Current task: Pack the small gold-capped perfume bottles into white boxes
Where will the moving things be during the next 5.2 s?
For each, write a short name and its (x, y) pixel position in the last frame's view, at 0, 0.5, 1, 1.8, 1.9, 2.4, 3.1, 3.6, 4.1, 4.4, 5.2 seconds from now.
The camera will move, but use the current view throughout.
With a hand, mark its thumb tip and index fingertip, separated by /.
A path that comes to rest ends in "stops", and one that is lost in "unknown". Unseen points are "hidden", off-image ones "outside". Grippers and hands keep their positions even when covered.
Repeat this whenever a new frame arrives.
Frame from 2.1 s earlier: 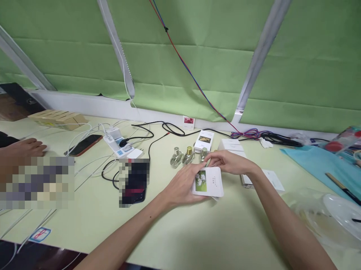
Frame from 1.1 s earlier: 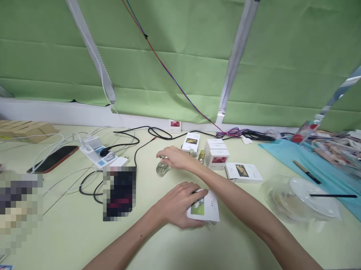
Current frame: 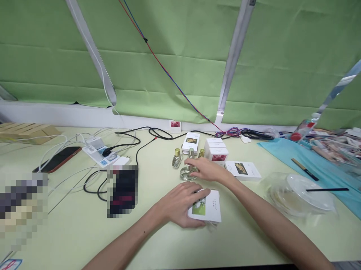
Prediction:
white box with green flower picture: (204, 206) (189, 175) (188, 171) (189, 174) (189, 174) (189, 175) (190, 177) (191, 179) (191, 180) (192, 180) (193, 182)
round glass perfume bottle with metallic cap: (188, 173) (207, 172) (204, 169) (206, 171) (206, 171) (206, 171) (209, 163) (209, 167) (207, 170) stops
left hand: (204, 229)/(210, 194) (192, 190)/(185, 158) (193, 183)/(183, 156) (193, 186)/(184, 160) (193, 186)/(183, 161) (192, 185)/(181, 163) (195, 189)/(189, 163) (197, 189)/(192, 165) (199, 190)/(193, 166) (197, 192)/(195, 166) (197, 197)/(197, 167)
right hand: (192, 174)/(184, 166) (203, 174)/(199, 160) (202, 175)/(199, 158) (203, 176)/(200, 159) (203, 176)/(200, 159) (203, 175)/(201, 159) (210, 166)/(215, 153) (209, 165)/(217, 158) (206, 165)/(215, 161) stops

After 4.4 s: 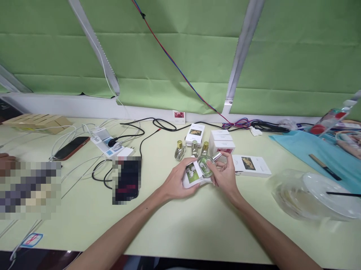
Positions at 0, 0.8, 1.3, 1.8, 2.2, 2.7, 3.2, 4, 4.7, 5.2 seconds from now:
right hand: (207, 160)/(218, 155) (208, 161)/(220, 156) (207, 161)/(218, 158) (205, 161)/(216, 160) (204, 162)/(214, 163) (207, 160)/(212, 166) (207, 161)/(210, 168) (205, 162)/(208, 170) (203, 164)/(207, 172) (203, 165)/(205, 172)

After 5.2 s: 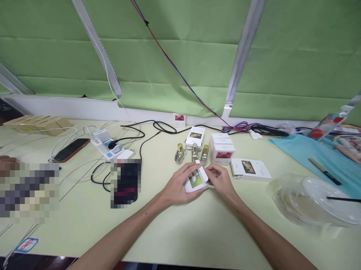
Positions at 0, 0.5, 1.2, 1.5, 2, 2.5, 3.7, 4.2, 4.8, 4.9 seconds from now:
round glass perfume bottle with metallic cap: hidden hidden hidden hidden hidden hidden hidden (204, 178) (198, 173) (198, 173)
left hand: (201, 190)/(202, 165) (202, 191)/(202, 165) (202, 190)/(202, 166) (201, 190)/(202, 165) (202, 190)/(203, 166) (202, 191)/(203, 166) (199, 195)/(199, 170) (200, 194)/(194, 169) (192, 181)/(191, 158) (192, 181)/(191, 158)
right hand: (203, 169)/(205, 176) (202, 170)/(201, 174) (202, 170)/(198, 176) (202, 170)/(199, 178) (201, 174)/(196, 177) (200, 175)/(195, 179) (211, 163)/(201, 167) (214, 162)/(198, 167) (214, 165)/(202, 161) (212, 165)/(202, 160)

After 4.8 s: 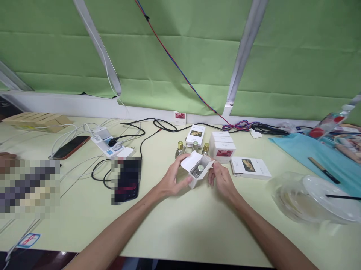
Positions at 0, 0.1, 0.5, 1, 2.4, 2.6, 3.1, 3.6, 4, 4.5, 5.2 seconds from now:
left hand: (192, 178)/(191, 156) (192, 178)/(191, 155) (196, 181)/(191, 155) (193, 174)/(192, 158) (196, 175)/(197, 170) (196, 175)/(197, 170) (196, 175)/(195, 171) (194, 173)/(194, 168) (195, 173)/(195, 168) (195, 174)/(195, 167) (193, 171)/(190, 159)
right hand: (214, 162)/(203, 159) (213, 163)/(202, 158) (211, 163)/(202, 160) (208, 163)/(205, 159) (206, 164)/(205, 170) (206, 163)/(206, 171) (206, 163)/(208, 172) (210, 162)/(208, 159) (209, 163)/(211, 160) (211, 164)/(215, 162) (211, 165)/(214, 161)

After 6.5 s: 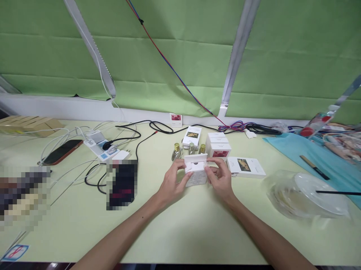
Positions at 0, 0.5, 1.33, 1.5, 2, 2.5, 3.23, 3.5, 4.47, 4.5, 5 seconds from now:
left hand: (189, 173)/(187, 168) (189, 172)/(189, 168) (186, 170)/(188, 169) (186, 170)/(185, 166) (187, 169)/(187, 160) (187, 168)/(185, 156) (188, 172)/(191, 166) (192, 177)/(191, 167) (190, 171)/(196, 167) stops
right hand: (206, 167)/(207, 162) (205, 167)/(206, 163) (207, 166)/(207, 163) (207, 166)/(210, 163) (207, 166)/(209, 157) (207, 165)/(209, 154) (208, 166)/(205, 162) stops

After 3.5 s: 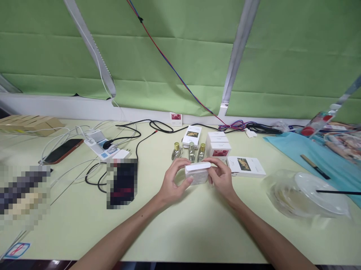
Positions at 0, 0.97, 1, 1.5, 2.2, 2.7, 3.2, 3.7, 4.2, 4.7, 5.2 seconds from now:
left hand: (191, 176)/(191, 166) (189, 170)/(195, 166) (189, 170)/(195, 166) (188, 171)/(195, 167) (187, 171)/(190, 164) (186, 169)/(186, 170) (186, 170)/(186, 171) (186, 169)/(186, 171) (186, 170)/(186, 172) (186, 170)/(186, 172) (186, 170)/(186, 168)

